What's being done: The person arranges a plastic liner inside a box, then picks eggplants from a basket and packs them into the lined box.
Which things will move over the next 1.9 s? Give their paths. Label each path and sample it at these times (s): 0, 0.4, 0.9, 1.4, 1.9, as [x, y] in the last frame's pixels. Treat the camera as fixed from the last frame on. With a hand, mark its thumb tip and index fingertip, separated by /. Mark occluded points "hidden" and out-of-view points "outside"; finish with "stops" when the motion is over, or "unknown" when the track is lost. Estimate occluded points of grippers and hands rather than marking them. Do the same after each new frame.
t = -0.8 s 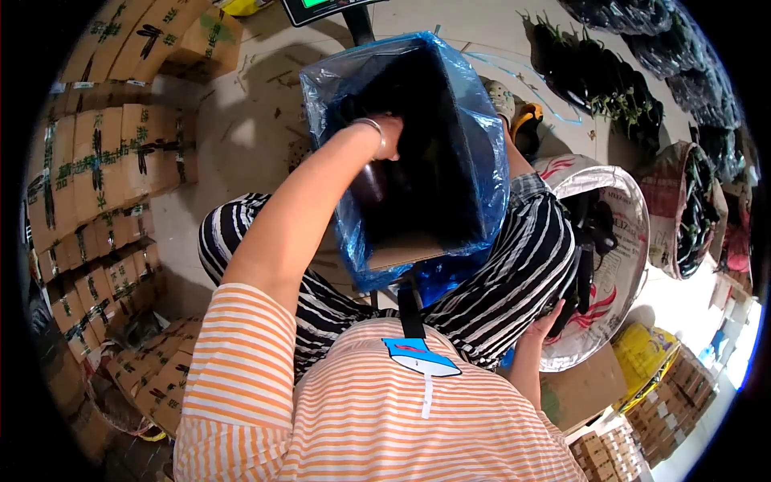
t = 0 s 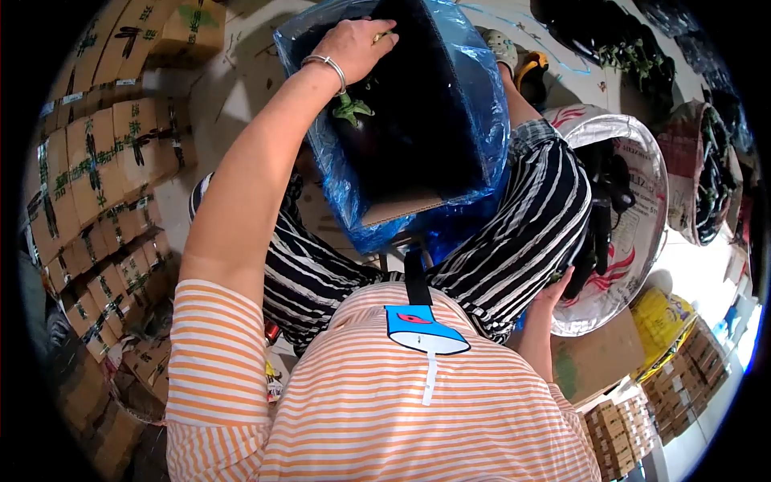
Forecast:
long dark purple eggplant with green cap: [383, 66] [363, 32] [303, 30] [313, 61] [425, 104]
slender glossy purple eggplant: [581, 263] [576, 246] [578, 255] [579, 253] [576, 261]
left hand: [394, 36]/[389, 20] outside [171, 30]/[207, 21] [231, 30]/[253, 29] [428, 153]/[436, 135]
right hand: [575, 265]/[554, 258] [580, 270]/[558, 264] [582, 277]/[561, 266] [580, 277]/[559, 269] [579, 285]/[556, 275]

